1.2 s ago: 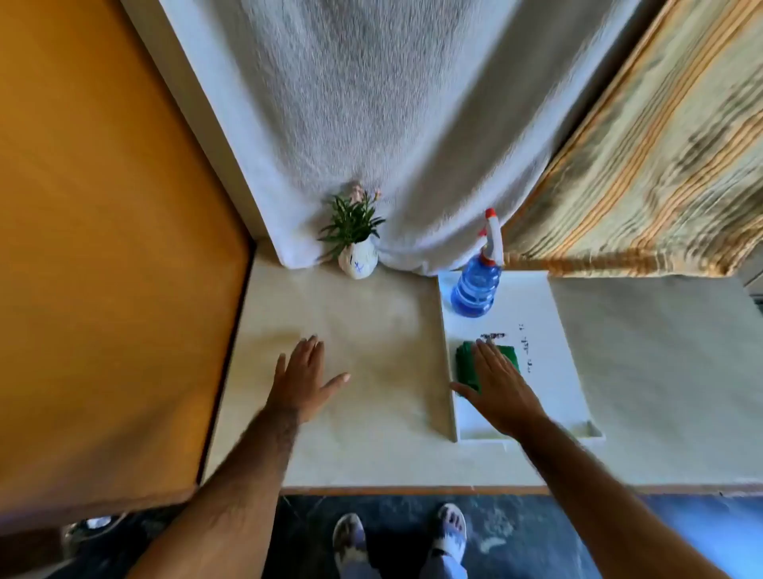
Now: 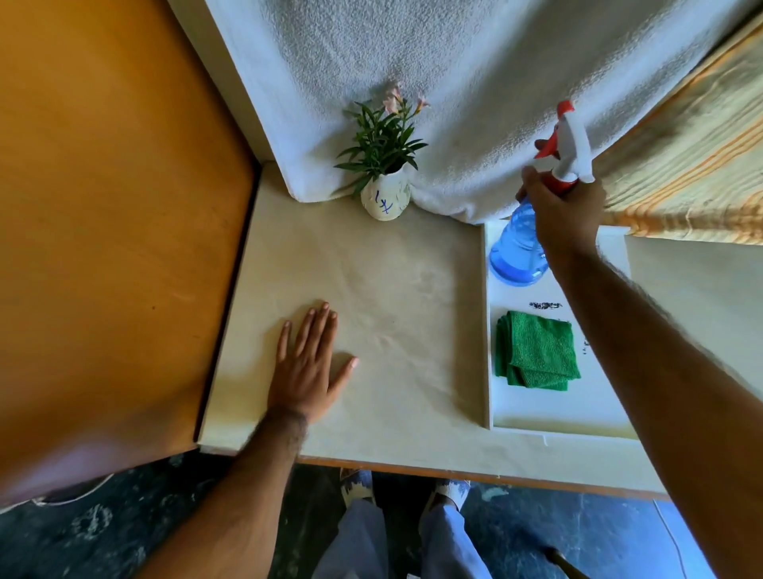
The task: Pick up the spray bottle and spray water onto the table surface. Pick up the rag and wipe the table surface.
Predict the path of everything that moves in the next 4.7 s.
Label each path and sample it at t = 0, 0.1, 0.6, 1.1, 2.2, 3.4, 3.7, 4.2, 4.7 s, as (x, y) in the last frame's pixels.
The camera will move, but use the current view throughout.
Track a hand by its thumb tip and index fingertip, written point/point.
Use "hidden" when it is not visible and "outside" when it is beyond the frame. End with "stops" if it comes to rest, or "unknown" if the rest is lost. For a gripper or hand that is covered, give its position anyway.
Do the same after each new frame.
blue spray bottle: (534, 224) (504, 238) (425, 300) (429, 301) (540, 234) (549, 233) stops
green folded rag: (538, 350) (538, 350) (538, 350) (538, 350) (538, 350) (418, 275) (371, 214) (366, 233) (378, 210)
right hand: (528, 174)/(525, 174) (484, 180)/(488, 173) (378, 234)/(396, 253) (389, 235)/(404, 247) (535, 191)/(548, 189) (426, 288)/(407, 273) (374, 238)/(360, 231) (383, 240)/(359, 244) (381, 226)/(367, 226)

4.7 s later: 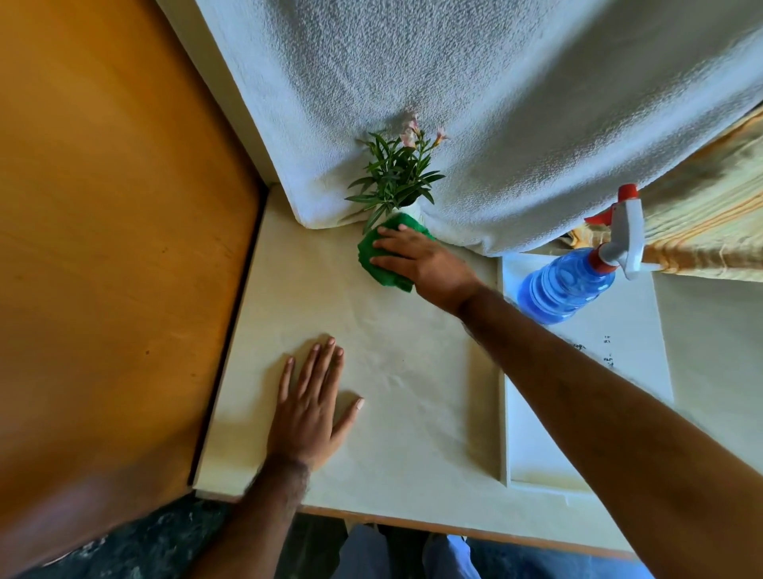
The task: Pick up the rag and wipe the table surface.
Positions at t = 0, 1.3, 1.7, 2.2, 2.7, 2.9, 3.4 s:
green folded rag: (392, 251) (380, 275) (390, 277) (397, 273) (410, 311) (498, 334) (562, 405)
right hand: (393, 262)/(378, 260) (408, 294)/(371, 274) (399, 297)/(379, 270) (410, 286)/(386, 274) (426, 318)/(398, 305) (510, 341)/(488, 315) (548, 426)/(547, 376)

